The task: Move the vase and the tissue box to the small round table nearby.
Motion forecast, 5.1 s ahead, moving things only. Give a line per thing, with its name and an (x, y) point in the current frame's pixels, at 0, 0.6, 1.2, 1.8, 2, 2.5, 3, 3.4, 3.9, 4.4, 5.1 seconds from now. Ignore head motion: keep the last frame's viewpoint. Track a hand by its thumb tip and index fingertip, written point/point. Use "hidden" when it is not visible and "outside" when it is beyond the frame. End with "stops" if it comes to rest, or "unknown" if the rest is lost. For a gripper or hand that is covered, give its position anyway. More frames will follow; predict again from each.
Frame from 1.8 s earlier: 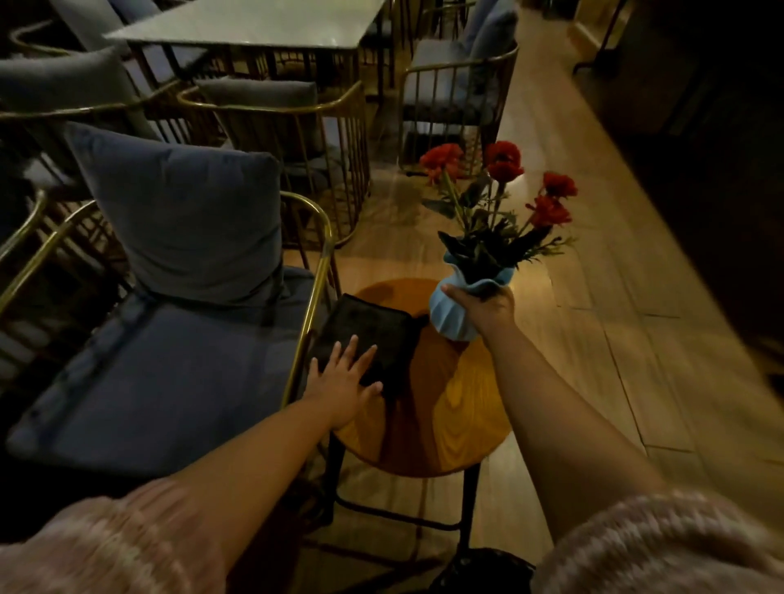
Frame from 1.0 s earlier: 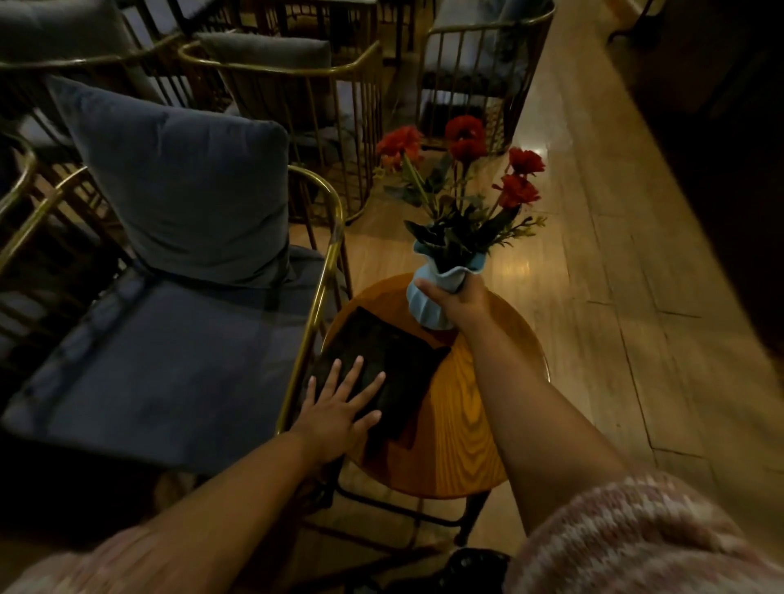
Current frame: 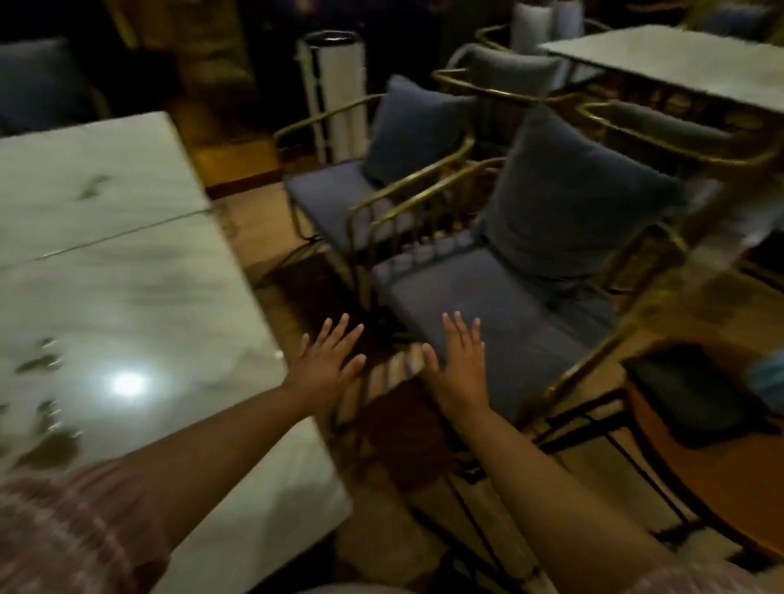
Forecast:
left hand: (363, 352)/(362, 320) outside outside outside outside outside outside outside outside outside outside/(185, 528)
right hand: (425, 344)/(445, 315) (5, 485)/(2, 431) outside outside outside outside outside outside outside outside outside

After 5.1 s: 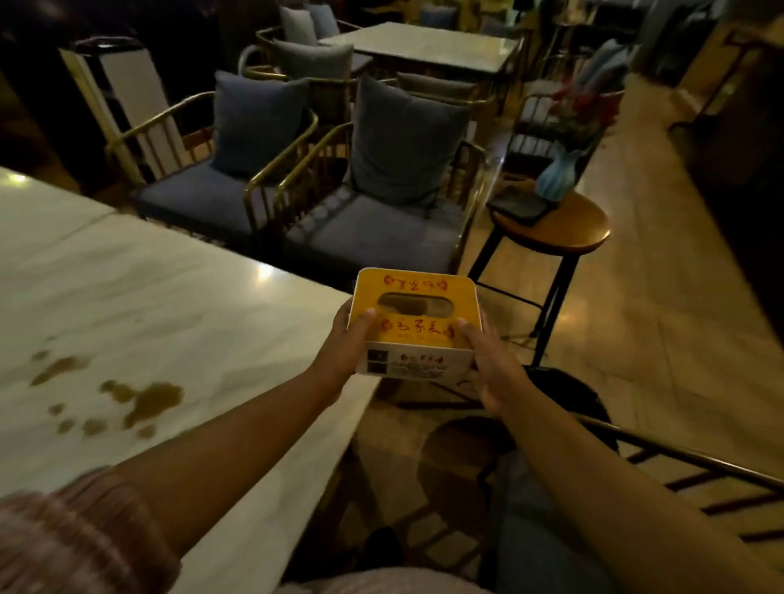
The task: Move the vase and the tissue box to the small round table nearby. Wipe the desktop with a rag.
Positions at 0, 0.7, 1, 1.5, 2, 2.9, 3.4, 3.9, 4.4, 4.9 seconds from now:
white tissue box with yellow lid: (414, 321) (564, 233) (588, 214) (587, 206) (587, 203) (578, 208) (578, 208) (578, 208) hidden hidden
black square rag: (519, 203) (519, 203) (519, 203) (519, 203) (519, 203) (517, 197) (497, 194) (399, 234) (278, 373) (272, 393)
left hand: (374, 306)/(362, 292) (543, 217)/(526, 214) (565, 201)/(552, 199) (573, 181)/(562, 169) (570, 191)/(567, 183) (494, 205)/(489, 213) (476, 192)/(475, 193) (373, 212)/(370, 222) (228, 344)/(211, 356) (297, 378)/(263, 374)
right hand: (460, 316)/(471, 301) (601, 224)/(600, 225) (622, 204)/(620, 205) (623, 197)/(642, 199) (610, 191)/(623, 184) (512, 210)/(520, 198) (509, 203)/(510, 195) (403, 217)/(396, 202) (291, 303)/(276, 284) (283, 321)/(263, 312)

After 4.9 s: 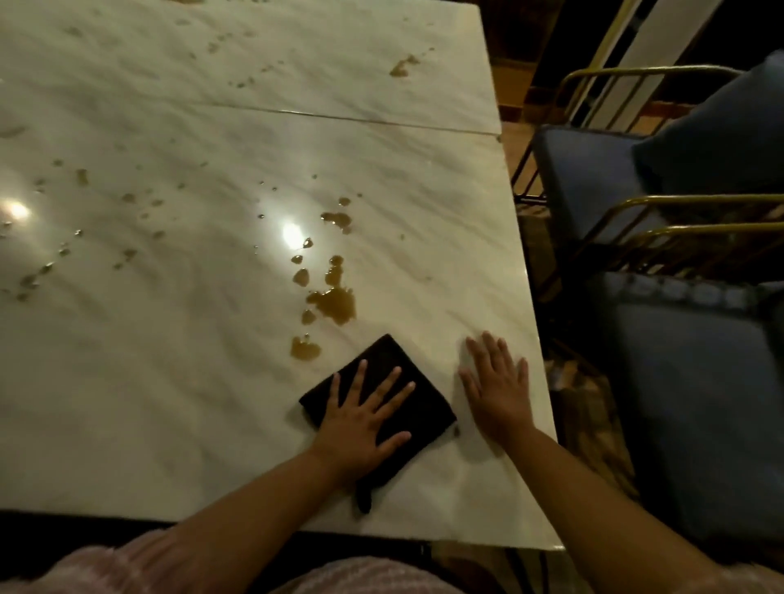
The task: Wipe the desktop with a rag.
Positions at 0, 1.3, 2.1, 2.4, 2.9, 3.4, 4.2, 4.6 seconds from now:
black square rag: (379, 410) (375, 441) (193, 293) (253, 305) (298, 289) (337, 328) (380, 274) (362, 313)
left hand: (407, 428)/(401, 381) (423, 460)/(416, 407) (249, 281)/(213, 257) (292, 332)/(305, 290) (327, 321)/(349, 287) (373, 357)/(388, 320) (418, 279)/(409, 254) (402, 321)/(396, 294)
right hand: (467, 371)/(472, 336) (442, 352)/(439, 318) (423, 303)/(440, 281) (428, 303)/(441, 281) (504, 332)/(524, 321) (511, 351)/(521, 328) (519, 343)/(526, 324) (503, 353)/(505, 332)

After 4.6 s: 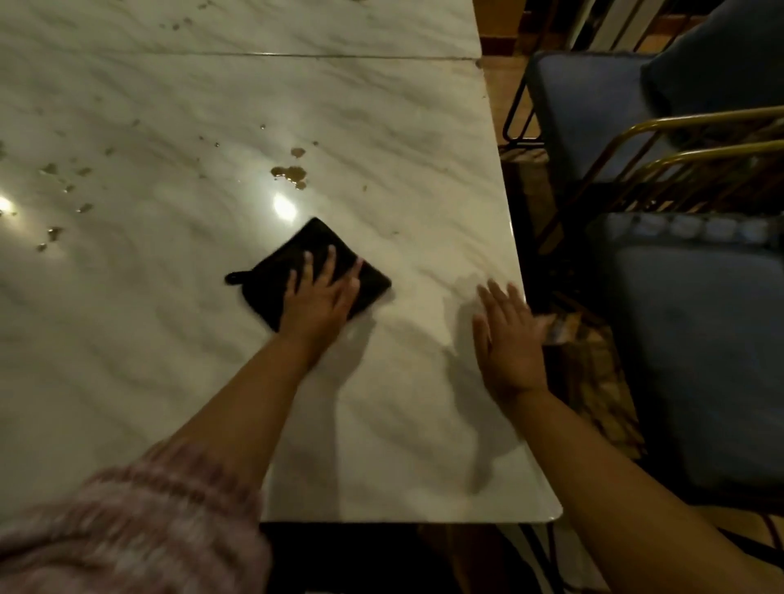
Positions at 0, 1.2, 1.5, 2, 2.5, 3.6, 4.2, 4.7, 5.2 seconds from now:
black square rag: (314, 278) (126, 212) (239, 183) (268, 153) (298, 147) (343, 172) (372, 91) (305, 153) (391, 74)
left hand: (362, 283)/(356, 254) (182, 217)/(157, 184) (276, 206)/(285, 174) (302, 170)/(298, 137) (329, 159)/(320, 126) (369, 188)/(379, 160) (398, 98)/(398, 78) (336, 166)/(336, 140) (423, 79)/(419, 61)
right hand: (478, 311)/(482, 286) (371, 206)/(393, 184) (370, 205)/(392, 185) (373, 204)/(393, 183) (376, 202)/(392, 181) (438, 173)/(447, 156) (443, 163)/(449, 140) (460, 161)/(467, 153) (476, 152)/(491, 133)

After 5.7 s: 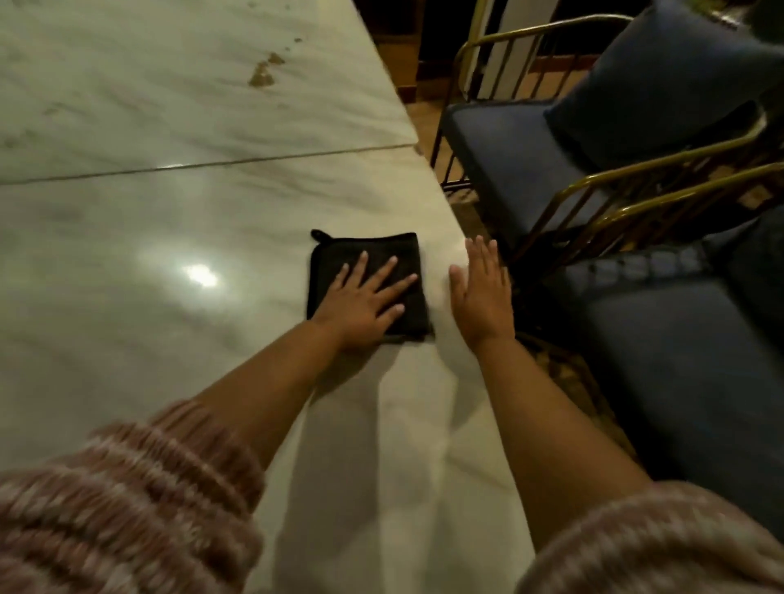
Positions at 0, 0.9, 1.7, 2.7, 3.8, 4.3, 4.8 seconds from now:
black square rag: (366, 287) (55, 494) outside outside outside outside outside
left hand: (403, 304)/(413, 269) (135, 470)/(104, 428) outside outside outside outside outside
right hand: (458, 265)/(470, 238) (421, 428)/(429, 391) outside (21, 535)/(52, 464) (40, 359)/(81, 317) (57, 324)/(88, 285) (60, 323)/(85, 284)

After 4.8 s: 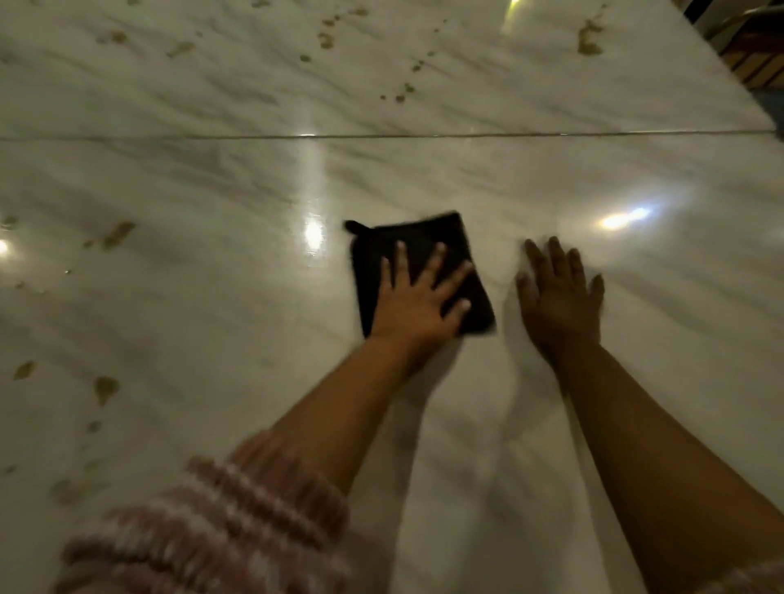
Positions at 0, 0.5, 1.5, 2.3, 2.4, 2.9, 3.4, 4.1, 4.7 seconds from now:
black square rag: (419, 276) (347, 180) outside outside outside outside outside outside outside
left hand: (464, 297)/(461, 254) (393, 182)/(377, 154) outside outside outside outside outside outside outside
right hand: (524, 274)/(533, 241) (528, 269)/(538, 237) outside outside/(66, 567) outside/(62, 561) outside/(76, 557) outside/(75, 562) outside (53, 494)/(130, 433)

